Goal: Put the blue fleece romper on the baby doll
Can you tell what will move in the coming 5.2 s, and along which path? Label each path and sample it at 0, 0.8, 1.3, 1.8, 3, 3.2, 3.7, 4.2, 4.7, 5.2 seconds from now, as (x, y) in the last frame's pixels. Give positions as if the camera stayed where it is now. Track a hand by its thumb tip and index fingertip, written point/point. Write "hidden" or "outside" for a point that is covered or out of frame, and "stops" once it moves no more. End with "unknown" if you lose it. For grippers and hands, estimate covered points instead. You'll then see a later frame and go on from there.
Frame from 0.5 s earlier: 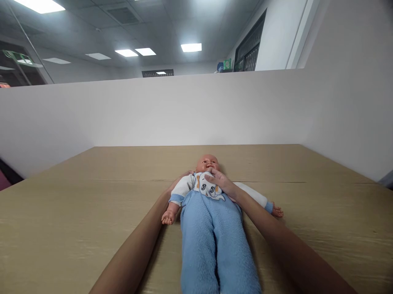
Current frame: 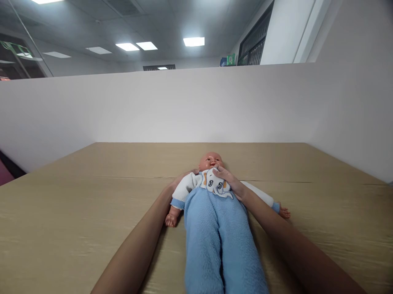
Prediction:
right hand: (212, 171)/(215, 173) (209, 170)/(213, 171) (204, 177)/(211, 177) (204, 177)/(212, 177) (207, 174)/(212, 176) (208, 174)/(211, 175) (210, 173)/(213, 172) (260, 210)/(262, 196) (269, 212)/(267, 198) (245, 186)/(249, 172)

